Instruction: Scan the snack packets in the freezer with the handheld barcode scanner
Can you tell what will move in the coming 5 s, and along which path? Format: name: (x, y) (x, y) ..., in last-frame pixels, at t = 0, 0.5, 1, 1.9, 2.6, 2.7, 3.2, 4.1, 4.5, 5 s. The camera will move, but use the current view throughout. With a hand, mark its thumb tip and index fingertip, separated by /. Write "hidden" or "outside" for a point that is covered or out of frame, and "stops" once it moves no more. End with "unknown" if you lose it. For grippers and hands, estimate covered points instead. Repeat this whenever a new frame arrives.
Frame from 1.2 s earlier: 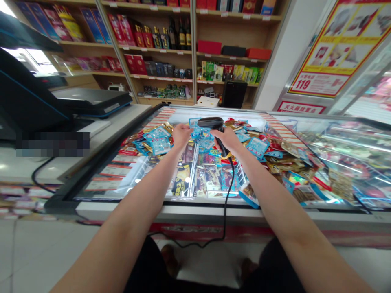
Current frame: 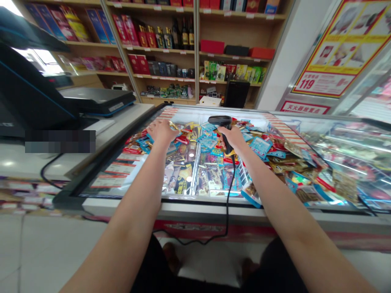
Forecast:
black handheld barcode scanner: (224, 129) (226, 129) (229, 130) (222, 132) (220, 133) (220, 133) (220, 133) (221, 132) (225, 130) (232, 126)
blue snack packet: (179, 127) (163, 133) (163, 133) (163, 133) (163, 133) (163, 133) (163, 133) (163, 133) hidden hidden
blue snack packet: (208, 140) (208, 140) (210, 137) (194, 125) (192, 124) (192, 124) (192, 125) (189, 126) (182, 140) hidden
left hand: (178, 131)/(170, 123) (195, 132)/(192, 130) (210, 145)/(204, 132) (194, 127)/(188, 127) (192, 127)/(187, 125) (192, 127)/(187, 125) (191, 127)/(187, 125) (187, 126)/(185, 123) (183, 136)/(178, 131) (202, 134)/(203, 131)
right hand: (217, 129)/(222, 133) (219, 129)/(224, 134) (222, 130)/(225, 133) (214, 132)/(220, 135) (213, 133)/(221, 138) (213, 133)/(221, 138) (213, 134)/(220, 139) (213, 133)/(221, 137) (219, 130)/(224, 134) (226, 126)/(229, 130)

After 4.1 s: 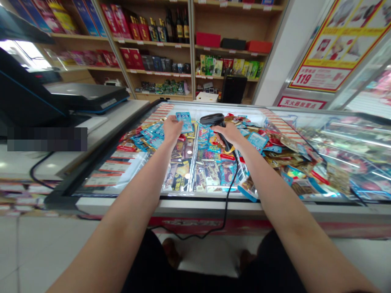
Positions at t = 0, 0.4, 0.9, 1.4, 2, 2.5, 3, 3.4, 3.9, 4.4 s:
black handheld barcode scanner: (217, 128) (221, 126) (228, 122) (228, 122) (226, 124) (223, 125) (220, 124) (219, 125) (220, 125) (227, 121)
blue snack packet: (184, 122) (177, 137) hidden hidden hidden hidden hidden hidden hidden hidden
blue snack packet: (204, 137) (204, 137) (204, 137) (204, 137) (204, 134) (202, 128) (200, 123) (198, 123) (198, 123) (188, 126)
left hand: (183, 123)/(180, 119) (178, 133)/(174, 128) (199, 130)/(199, 128) (209, 135)/(208, 131) (207, 137)/(196, 133) (195, 131)/(194, 129) (195, 130)/(191, 128) (194, 130)/(190, 128) (193, 131)/(190, 128) (181, 122)/(181, 121)
right hand: (209, 129)/(217, 133) (215, 126)/(220, 130) (222, 122)/(225, 126) (222, 121)/(225, 125) (220, 123)/(223, 127) (217, 123)/(221, 127) (214, 122)/(217, 128) (212, 123)/(217, 127) (212, 123)/(217, 127) (221, 119)/(225, 124)

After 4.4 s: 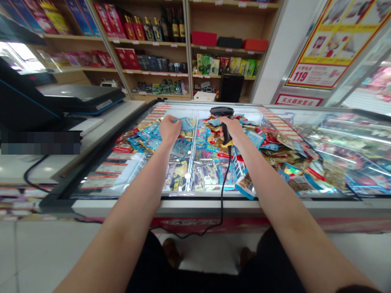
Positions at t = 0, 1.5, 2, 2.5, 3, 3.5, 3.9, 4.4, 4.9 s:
black handheld barcode scanner: (224, 120) (234, 116) (225, 121) (216, 126) (214, 129) (213, 129) (213, 129) (214, 129) (222, 123)
blue snack packet: (185, 125) (175, 132) (175, 132) hidden hidden hidden hidden hidden hidden
gold snack packet: hidden (218, 123) (196, 124) (190, 123) (187, 121) (187, 121) (187, 121) (187, 122) (182, 132)
left hand: (177, 122)/(177, 121) (218, 132)/(212, 130) (203, 131)/(198, 128) (188, 125)/(183, 123) (185, 122)/(179, 121) stops
right hand: (218, 119)/(221, 123) (229, 114)/(231, 117) (220, 119)/(223, 122) (208, 126)/(216, 129) (206, 130)/(215, 133) (206, 131)/(215, 135) (206, 131)/(215, 134) (206, 130)/(216, 135) (216, 122)/(220, 125)

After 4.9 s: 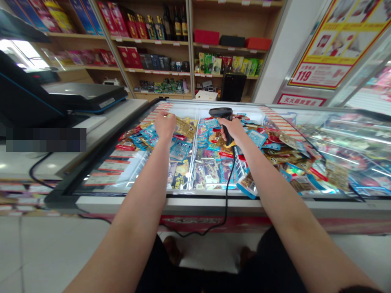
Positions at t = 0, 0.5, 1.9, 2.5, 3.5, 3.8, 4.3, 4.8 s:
black handheld barcode scanner: (224, 122) (229, 119) (232, 116) (230, 119) (216, 124) stops
gold snack packet: (185, 130) (180, 140) stops
blue snack packet: hidden hidden (209, 128) (206, 127) (196, 123) stops
right hand: (217, 120)/(222, 124) (223, 117)/(226, 121) (227, 115)/(229, 119) (224, 117)/(227, 120) (210, 119)/(214, 128) stops

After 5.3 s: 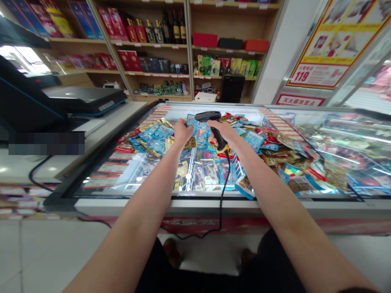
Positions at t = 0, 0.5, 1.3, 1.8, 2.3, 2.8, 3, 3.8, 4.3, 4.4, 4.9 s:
black handheld barcode scanner: (213, 125) (223, 121) (243, 119) (236, 121) (228, 125) (223, 127) (222, 128) (222, 128) (230, 123) stops
blue snack packet: (192, 124) (177, 121) (185, 132) (185, 132) hidden hidden hidden hidden hidden hidden hidden
gold snack packet: hidden hidden hidden (216, 137) (202, 125) (197, 126) (196, 125) (195, 125) (180, 124) (180, 127) (176, 131)
left hand: (190, 127)/(188, 125) (173, 120)/(171, 117) (221, 138)/(213, 141) (211, 136)/(210, 137) (193, 124)/(192, 122) (189, 123)/(188, 121) (188, 123)/(188, 121) (188, 122)/(187, 120) (171, 118)/(166, 114) (170, 119)/(162, 112) (189, 128)/(186, 125)
right hand: (206, 121)/(211, 129) (217, 116)/(221, 123) (237, 113)/(240, 121) (230, 117)/(234, 124) (222, 121)/(227, 129) (216, 125)/(222, 134) (217, 125)/(222, 135) (216, 125)/(221, 134) (224, 120)/(228, 128) stops

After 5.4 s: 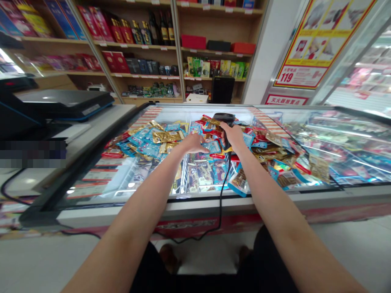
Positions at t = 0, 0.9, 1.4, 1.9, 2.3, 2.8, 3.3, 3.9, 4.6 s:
black handheld barcode scanner: (225, 126) (217, 127) (216, 127) (215, 128) (214, 128) (215, 128) (227, 122) stops
blue snack packet: (211, 146) (197, 127) (196, 127) (196, 126) (196, 126) (195, 127) (181, 130) (164, 134) (164, 134)
left hand: (207, 154)/(205, 146) (194, 132)/(192, 130) (195, 132)/(190, 131) stops
right hand: (218, 122)/(223, 130) (214, 124)/(216, 131) (211, 122)/(213, 130) (210, 121)/(212, 132) (210, 121)/(212, 132) (210, 121)/(213, 131) (223, 115)/(224, 124) stops

